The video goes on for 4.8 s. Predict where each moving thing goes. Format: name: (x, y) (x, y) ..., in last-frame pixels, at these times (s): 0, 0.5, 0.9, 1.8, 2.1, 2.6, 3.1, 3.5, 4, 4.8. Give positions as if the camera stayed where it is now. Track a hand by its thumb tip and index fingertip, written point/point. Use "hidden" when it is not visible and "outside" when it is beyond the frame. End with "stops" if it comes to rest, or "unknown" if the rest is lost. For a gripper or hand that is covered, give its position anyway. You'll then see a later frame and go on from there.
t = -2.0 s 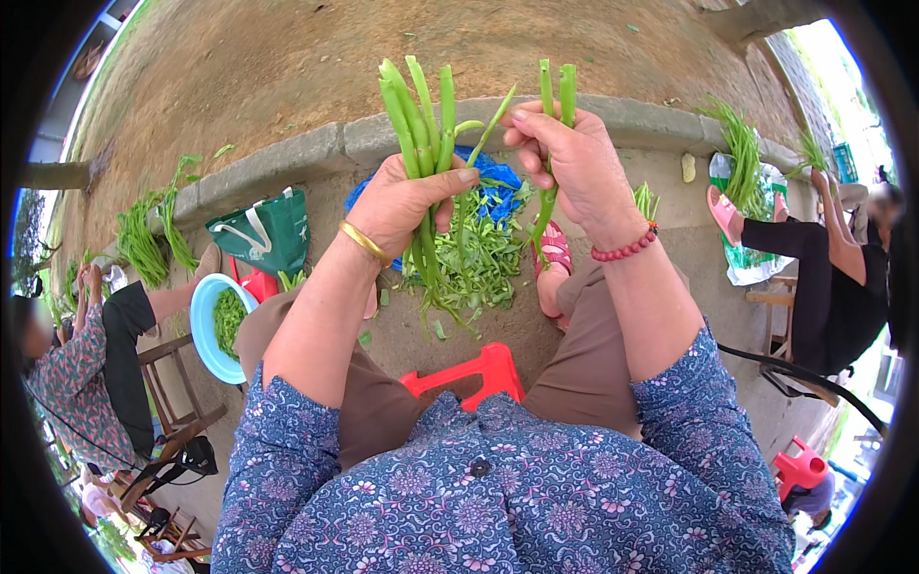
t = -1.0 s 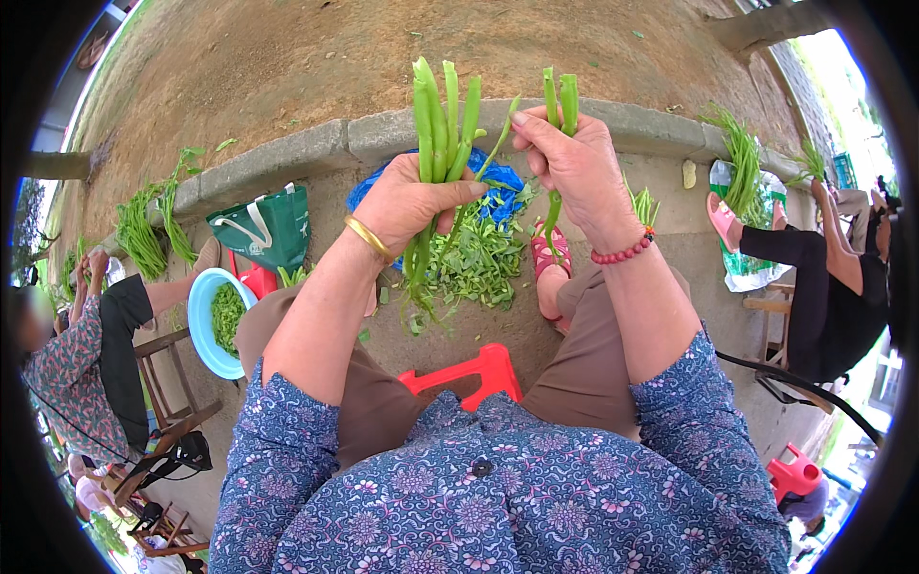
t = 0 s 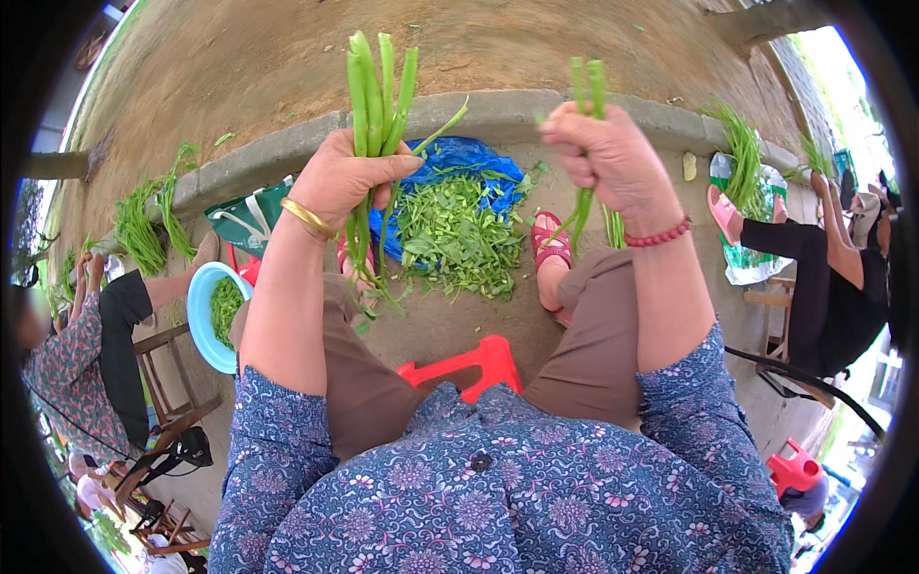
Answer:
bunch of green water spinach stems: (372, 151) (415, 147) (421, 155) (422, 144) (424, 149) (391, 147) (412, 160) (422, 154) (368, 132) (412, 153)
small handful of green stems: (587, 143) (533, 146) (518, 148) (527, 154) (571, 85) (480, 176) (500, 174) (510, 160) (542, 131) (529, 131)
left hand: (421, 163)/(411, 161) (460, 171)/(449, 166) (464, 180)/(453, 178) (475, 152)/(463, 150) (470, 166)/(460, 163) (433, 130)/(427, 129) (464, 167)/(461, 167) (460, 140)/(469, 140) (400, 109)/(415, 113) (464, 151)/(461, 151)
right hand: (551, 120)/(563, 137) (481, 141)/(481, 149) (484, 163)/(487, 163) (500, 117)/(504, 125) (534, 89)/(538, 99) (441, 175)/(435, 177) (467, 130)/(458, 145) (476, 119)/(470, 127) (509, 92)/(509, 95) (488, 115)/(471, 114)

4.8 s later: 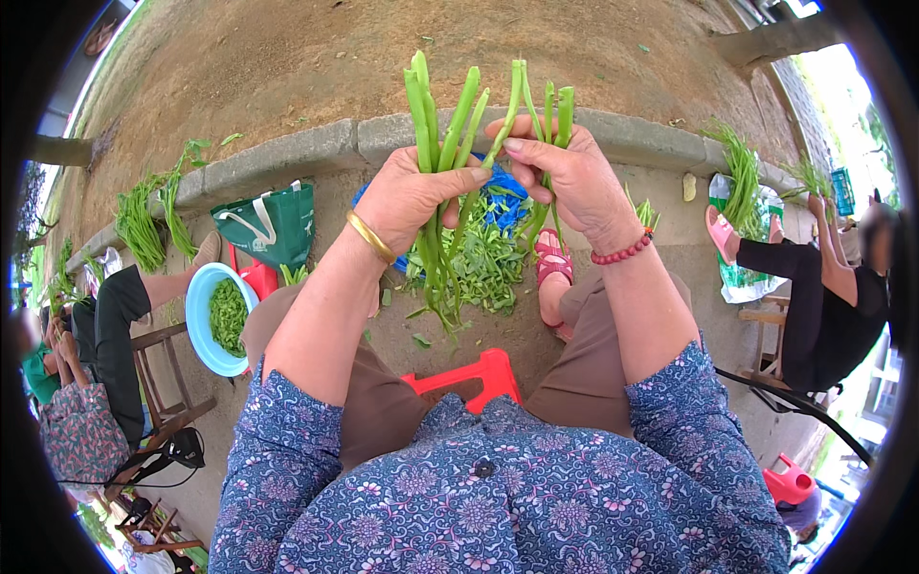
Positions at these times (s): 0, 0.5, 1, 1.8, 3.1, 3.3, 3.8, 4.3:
bunch of green water spinach stems: (437, 172) (444, 176) (407, 165) (437, 169) (431, 165) (421, 174) (424, 173) (432, 177)
small handful of green stems: (551, 158) (548, 161) (560, 153) (549, 159) (550, 137) (612, 139) (522, 168) (509, 183)
left hand: (488, 173)/(484, 172) (494, 182)/(486, 179) (454, 151)/(447, 153) (482, 164)/(476, 165) (475, 177)/(466, 172) (458, 184)/(450, 180) (463, 181)/(458, 177) (476, 187)/(472, 190)
right hand: (513, 139)/(496, 137) (504, 139)/(501, 146) (531, 118)/(522, 125) (513, 129)/(507, 134) (512, 145)/(511, 149) (580, 109)/(574, 114) (503, 169)/(493, 150) (494, 189)/(491, 178)

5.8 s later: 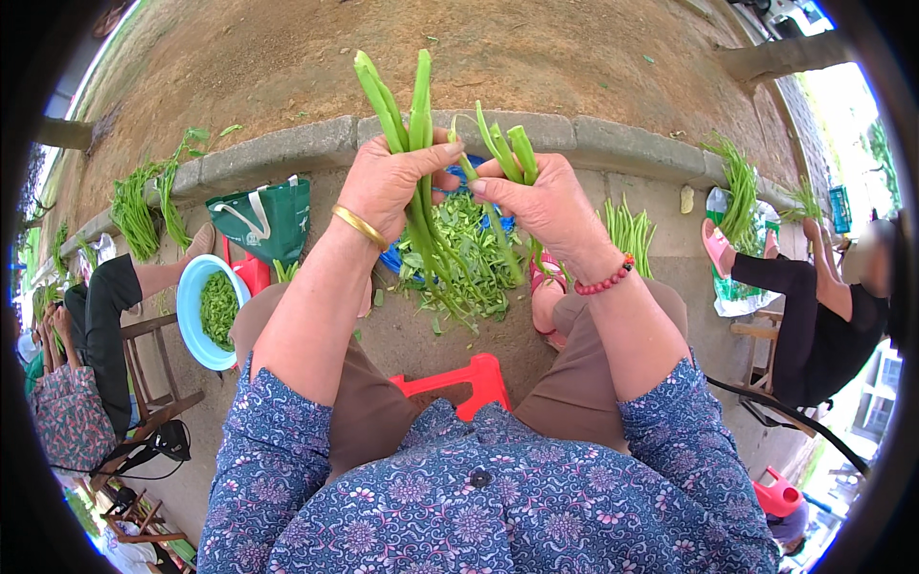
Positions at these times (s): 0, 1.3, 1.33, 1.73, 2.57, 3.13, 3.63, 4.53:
bunch of green water spinach stems: (415, 161) (434, 162) (436, 163) (430, 152) (432, 160) (415, 159) (416, 155) (427, 161)
small handful of green stems: (523, 179) (549, 175) (552, 173) (584, 157) (532, 158) (508, 168) (567, 154) (511, 161)
left hand: (457, 146)/(451, 136) (477, 147)/(480, 146) (478, 146)/(482, 146) (477, 148)/(471, 156) (472, 176)/(471, 170) (459, 177)/(455, 172) (463, 170)/(461, 166) (472, 167)/(471, 163)
right hand: (479, 186)/(477, 184) (517, 148)/(504, 152) (519, 147)/(505, 152) (554, 122)/(551, 120) (516, 158)/(511, 141) (505, 173)/(506, 164) (529, 141)/(529, 135) (498, 164)/(501, 159)

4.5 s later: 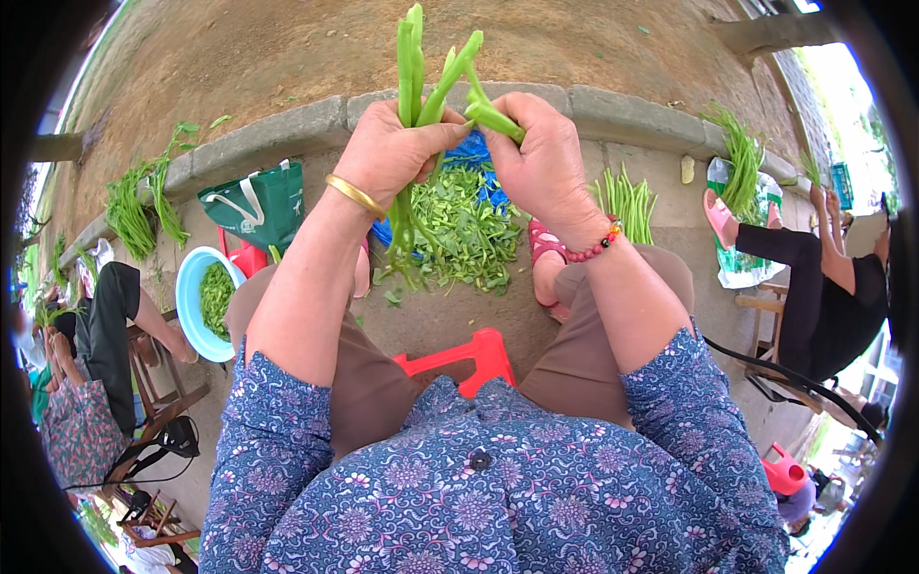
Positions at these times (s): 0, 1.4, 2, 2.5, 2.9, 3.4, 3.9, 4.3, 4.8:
bunch of green water spinach stems: (415, 129) (410, 131) (416, 132) (440, 145) (435, 149) (442, 148) (430, 148) (450, 149) (475, 155)
small handful of green stems: (503, 125) (530, 139) (528, 131) (502, 146) (568, 124) (542, 136) (560, 132) (535, 139) (537, 135)
left hand: (462, 132)/(461, 129) (444, 95)/(441, 89) (469, 122)/(467, 111) (487, 139)/(486, 130) (483, 140)/(484, 138) (489, 123)/(494, 135) (477, 117)/(477, 138) (495, 122)/(504, 153) (503, 149)/(513, 171)
right hand: (489, 128)/(491, 123) (497, 104)/(491, 105) (498, 91)/(476, 109) (480, 102)/(453, 145) (539, 71)/(514, 91) (512, 85)/(499, 111) (545, 69)/(532, 88) (496, 99)/(492, 113) (495, 102)/(496, 123)

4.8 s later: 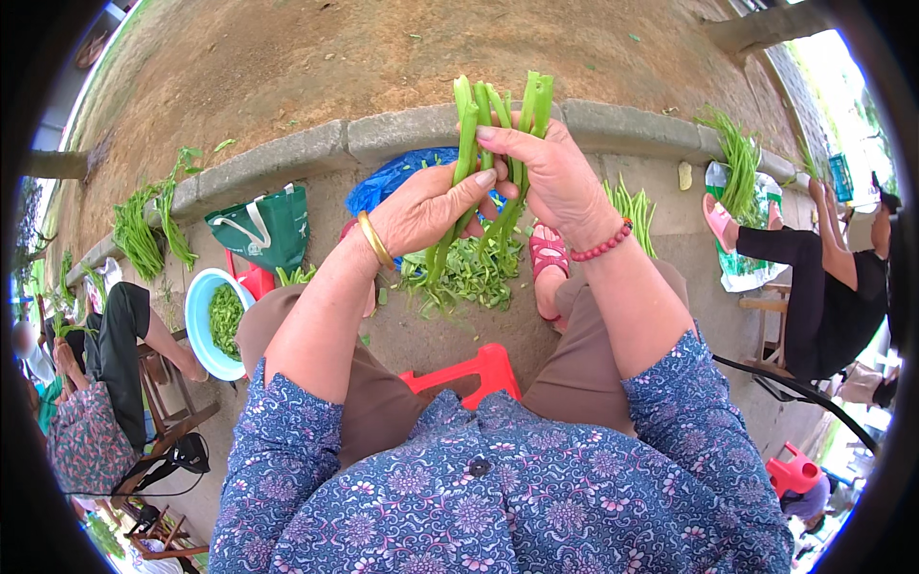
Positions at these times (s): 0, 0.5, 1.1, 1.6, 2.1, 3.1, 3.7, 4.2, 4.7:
bunch of green water spinach stems: (467, 179) (480, 170) (484, 190) (502, 190) (508, 185) (575, 129) (558, 119) (484, 185) (369, 157)
left hand: (492, 173)/(505, 192) (482, 160)/(503, 170) (492, 180)/(504, 200) (474, 160)/(528, 191) (515, 223)/(522, 205) (451, 142)/(502, 177) (482, 178)/(464, 147) (507, 199)/(514, 193) (315, 79)/(324, 75)
right hand: (482, 129)/(485, 148) (491, 115)/(464, 130) (457, 167)/(450, 159) (503, 109)/(484, 118) (515, 98)/(492, 107) (656, 70)/(638, 68) (547, 79)/(534, 81) (448, 152)/(451, 163) (465, 128)/(428, 173)

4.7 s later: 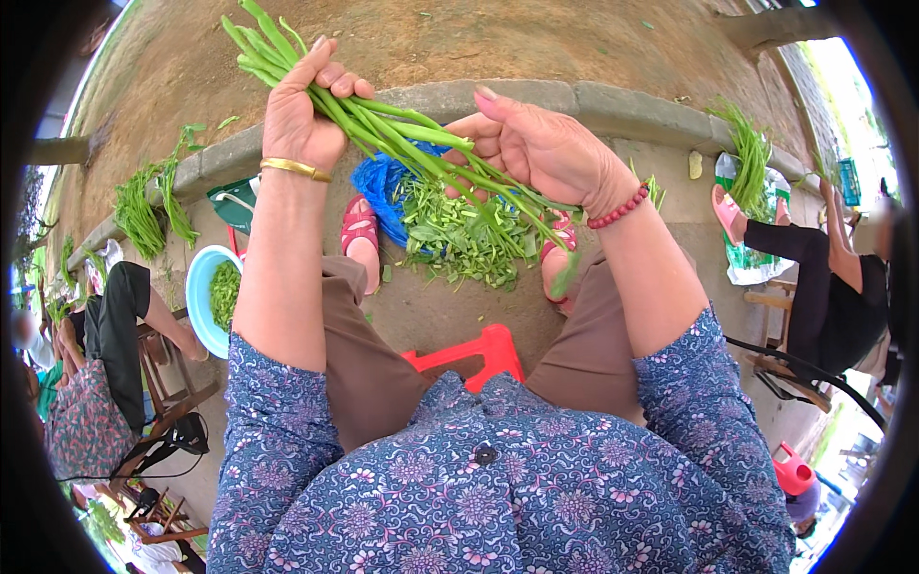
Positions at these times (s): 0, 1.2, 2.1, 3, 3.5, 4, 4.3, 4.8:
bunch of green water spinach stems: (376, 126) (525, 139) (594, 134) (598, 129) (592, 127) (601, 121) stops
left hand: (323, 47)/(331, 43) (517, 146)/(531, 166) (519, 186)/(526, 195) (511, 179)/(516, 175) (495, 163)/(491, 148) (442, 158)/(449, 157) (474, 181)/(485, 188) (497, 199)/(493, 206)
right hand: (479, 96)/(438, 144) (535, 54)/(531, 70) (651, 38)/(653, 49) (625, 30)/(623, 47) (636, 34)/(638, 49) (680, 50)/(679, 62) stops

